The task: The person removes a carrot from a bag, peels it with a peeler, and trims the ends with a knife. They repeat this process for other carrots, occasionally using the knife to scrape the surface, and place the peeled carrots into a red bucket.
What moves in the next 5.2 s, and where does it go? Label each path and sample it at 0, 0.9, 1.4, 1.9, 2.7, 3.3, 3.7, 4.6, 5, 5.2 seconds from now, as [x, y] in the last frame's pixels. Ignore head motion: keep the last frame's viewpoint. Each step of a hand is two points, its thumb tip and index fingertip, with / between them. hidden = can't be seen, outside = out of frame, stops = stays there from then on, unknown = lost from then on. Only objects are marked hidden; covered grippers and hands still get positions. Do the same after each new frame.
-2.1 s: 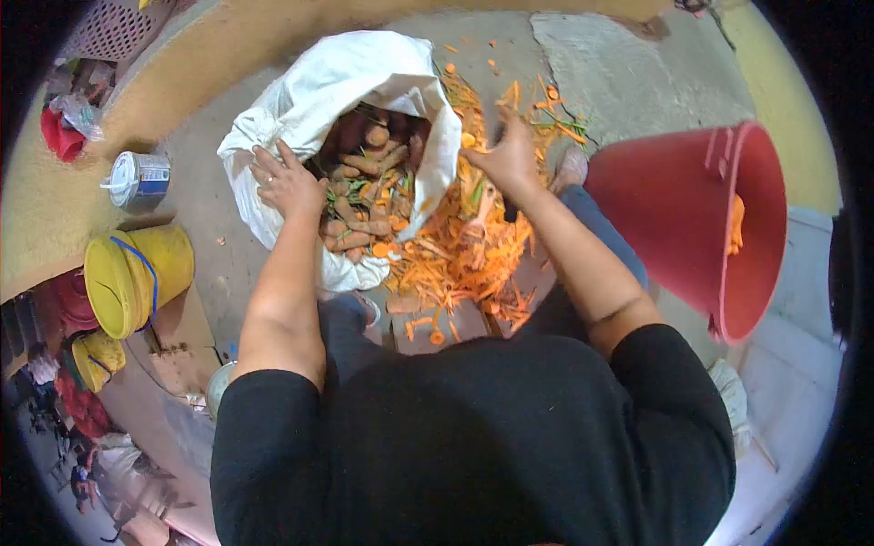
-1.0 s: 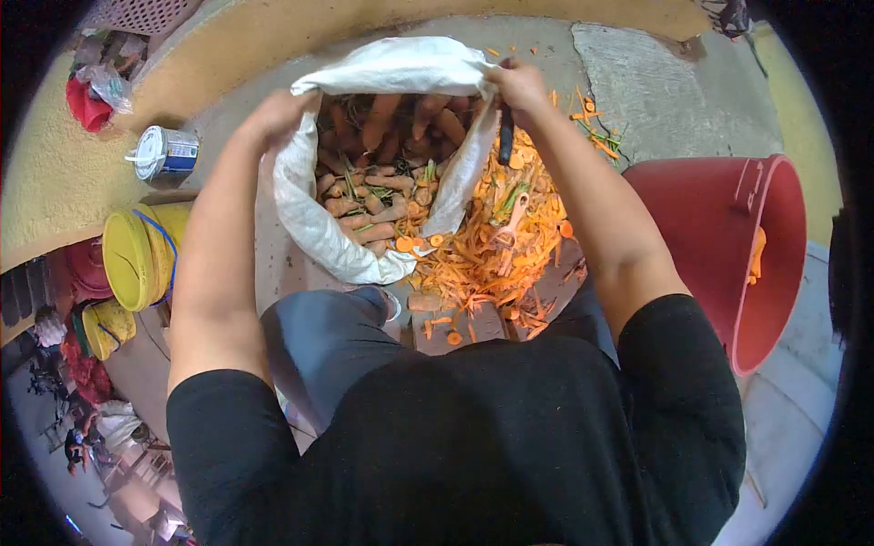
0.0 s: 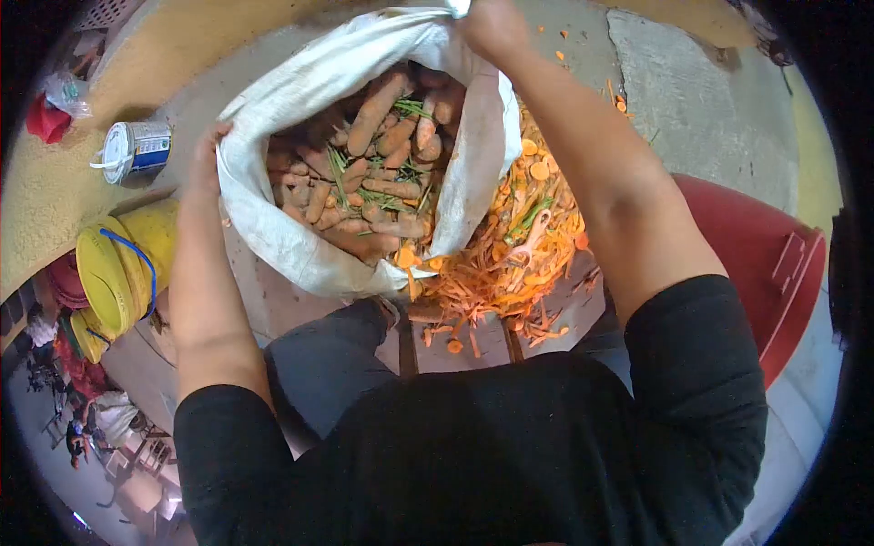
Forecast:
large knife with a black handle: hidden [520, 193] [520, 193] [520, 193] [603, 228] [534, 277] [520, 261] [560, 230] stops
pink Y-shaped peeler: [530, 240] [530, 240] [530, 240] [530, 240] [530, 240] [530, 240] [530, 240] [530, 240] [533, 264] [572, 244]
large thick carrot: [374, 113] [393, 129] [435, 280] [435, 342] [468, 267] [487, 282] [492, 286] [472, 279] [531, 274] [555, 462]
left hand: [233, 120]/[260, 116] [401, 127]/[382, 116] [453, 317]/[446, 251] [466, 366]/[457, 303] [481, 304]/[457, 260] [498, 313]/[474, 276] [490, 312]/[483, 275] [464, 291]/[444, 245] [499, 368]/[500, 257] outside/[536, 431]
right hand: [461, 13]/outside [542, 208]/[561, 212] [562, 221]/[567, 222] [526, 258]/[533, 255] [592, 280]/[598, 277] [567, 354]/[581, 347] [553, 329]/[561, 318] [533, 249]/[546, 253] [536, 259]/[537, 242] [556, 240]/[560, 225]

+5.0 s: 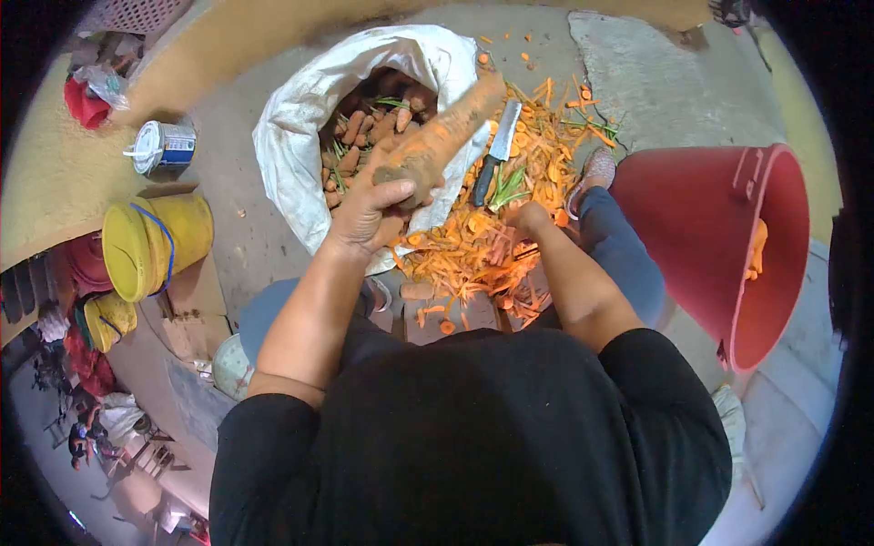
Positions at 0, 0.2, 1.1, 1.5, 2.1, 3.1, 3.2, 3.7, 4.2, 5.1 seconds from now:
pink Y-shaped peeler: [508, 229] [529, 201] [453, 235] [416, 355] [536, 179] [549, 193] [530, 199] [386, 364] [381, 368] [552, 198]
large thick carrot: [437, 141] [414, 177] [441, 259] [437, 246] [451, 260] [447, 265] [434, 258] [427, 271] [429, 279] [446, 266]
left hand: [410, 187]/[420, 140] [304, 250]/[399, 156] [430, 235]/[459, 240] [423, 223]/[457, 228] [434, 239]/[460, 234] [433, 237]/[462, 238] [429, 235]/[457, 239] [424, 219]/[451, 225] [431, 242]/[457, 244] [437, 240]/[461, 241]
right hand: [513, 228]/[514, 214] [512, 186]/[518, 178] [475, 121]/[484, 125] [479, 160]/[499, 170] [564, 111]/[571, 115] [567, 128]/[584, 132] [565, 130]/[578, 132] [428, 197]/[449, 198] [436, 191]/[457, 185] [566, 125]/[584, 129]

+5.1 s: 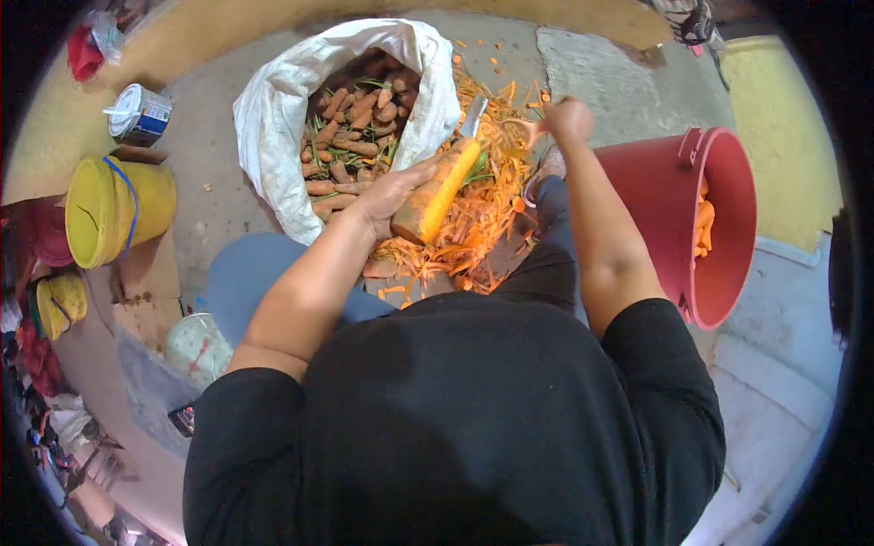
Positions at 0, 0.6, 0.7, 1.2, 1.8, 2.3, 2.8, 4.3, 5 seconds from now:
pink Y-shaped peeler: [533, 130] [435, 174] [436, 177] [533, 123] [516, 124] [531, 120] [444, 170] [492, 130] [518, 125]
large thick carrot: [437, 191] [419, 190] [420, 192] [427, 180] [431, 182] [430, 186] [422, 196] [436, 195] [425, 183]
left hand: [433, 162]/[450, 172] [420, 148]/[441, 159] [423, 152]/[442, 163] [430, 157]/[446, 170] [429, 157]/[450, 171] [427, 153]/[448, 170] [430, 159]/[446, 173] [435, 165]/[451, 181] [433, 156]/[447, 159]
right hand: [536, 99]/[550, 105] [431, 131]/[444, 136] [429, 133]/[441, 139] [553, 104]/[565, 113] [529, 94]/[537, 102] [545, 96]/[556, 108] [448, 124]/[457, 127] [501, 100]/[513, 108] [534, 101]/[542, 111]

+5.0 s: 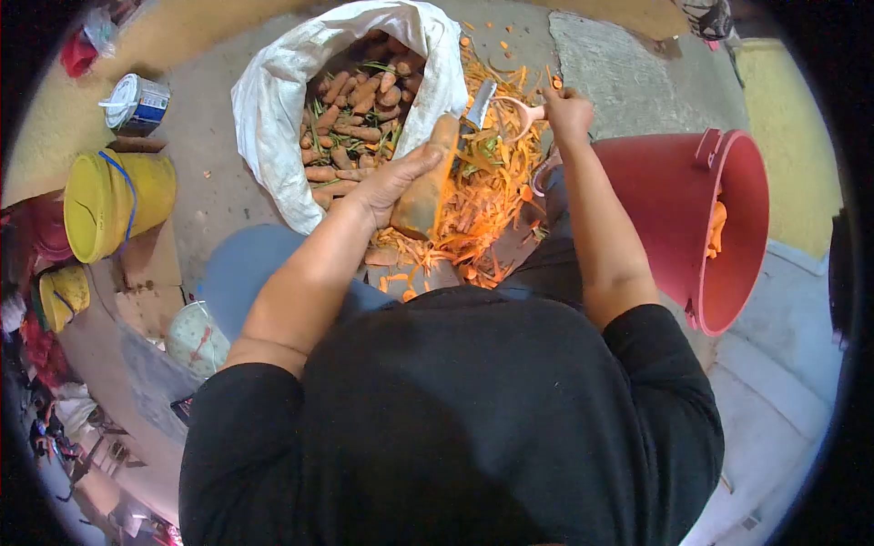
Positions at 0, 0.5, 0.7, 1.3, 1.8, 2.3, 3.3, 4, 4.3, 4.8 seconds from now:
pink Y-shaped peeler: [529, 115] [521, 119] [496, 140] [488, 157] [519, 118] [518, 114] [453, 182] [454, 186] [516, 107] [497, 122]
left hand: [436, 151]/[452, 152] [437, 150]/[456, 170] [429, 141]/[452, 154] [429, 147]/[448, 165] [431, 150]/[453, 162] [438, 153]/[458, 173] [429, 155]/[449, 169] stops
right hand: [547, 90]/[555, 101] [540, 91]/[552, 97] [501, 93]/[512, 98] [494, 105]/[503, 109] [534, 90]/[543, 100] [536, 89]/[548, 95] [450, 127]/[463, 132] [459, 128]/[467, 131] [533, 81]/[541, 86] [513, 97]/[523, 104]

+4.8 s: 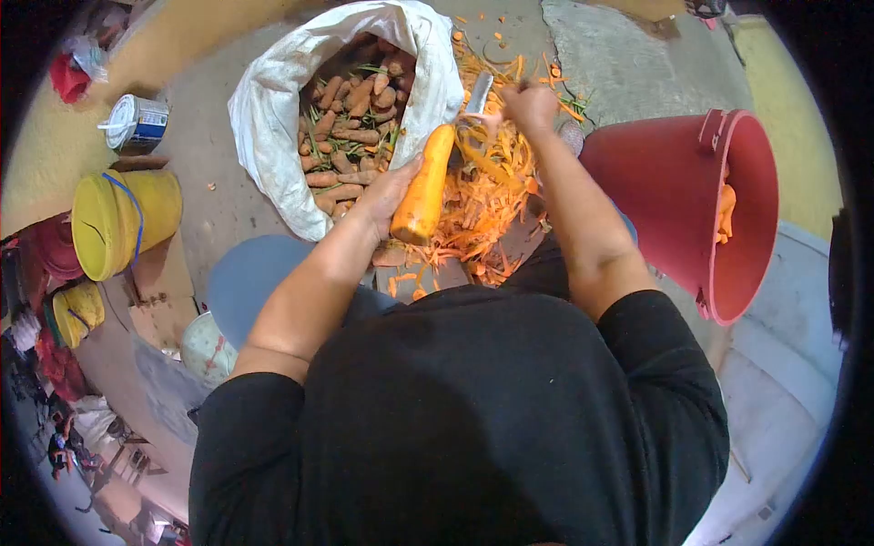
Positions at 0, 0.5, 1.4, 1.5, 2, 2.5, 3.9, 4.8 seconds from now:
large knife with a black handle: [477, 101] [474, 92] [472, 86] [463, 92] [459, 124] [466, 204] [399, 137] [425, 150]
pink Y-shaped peeler: [492, 116] [521, 98] hidden hidden hidden [523, 211] stops
large thick carrot: [425, 184] [433, 191] [399, 163] [399, 166] [400, 169] [405, 165] [407, 175] [400, 161]
left hand: [422, 155]/[440, 170] [451, 205]/[447, 167] [415, 161]/[403, 150] [414, 164]/[401, 154] [408, 178]/[398, 166] [425, 173]/[407, 156] [404, 116]/[436, 124] [387, 113]/[421, 120]
right hand: [505, 90]/[516, 96] [533, 69]/[545, 72] [451, 142]/[472, 121] [455, 138]/[478, 121] [493, 185]/[509, 175] [495, 235]/[504, 229] [427, 181]/[460, 145] [428, 216]/[455, 159]

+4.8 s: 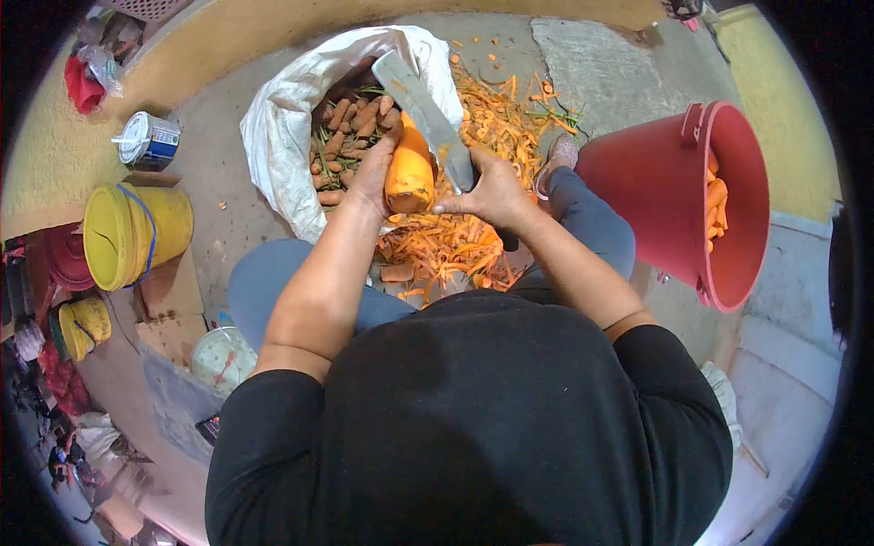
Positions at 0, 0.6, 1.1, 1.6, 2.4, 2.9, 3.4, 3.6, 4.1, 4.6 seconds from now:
large knife with a black handle: [437, 136] [411, 149] [425, 152] [458, 149] [475, 114] [464, 134] [443, 130] [437, 150] [458, 178] [472, 187]
large thick carrot: [410, 167] [407, 165] [416, 175] [430, 174] [435, 167] [434, 169] [420, 179] [427, 192] [419, 190] [424, 220]
left hand: [398, 124]/[428, 130] [393, 132]/[423, 134] [401, 141]/[424, 153] [439, 199]/[435, 171] [448, 193]/[425, 163] [439, 186]/[429, 161] [431, 192]/[418, 172] [431, 208]/[415, 191] [422, 199]/[411, 183] [445, 234]/[424, 215]
right hand: [437, 212]/[459, 163] [418, 206]/[448, 180] [431, 179]/[449, 196] [466, 154]/[478, 200] [458, 161]/[486, 136] [457, 175]/[478, 140] [446, 184]/[470, 161] [449, 192]/[470, 184] [447, 167]/[458, 200] [473, 184]/[477, 215]

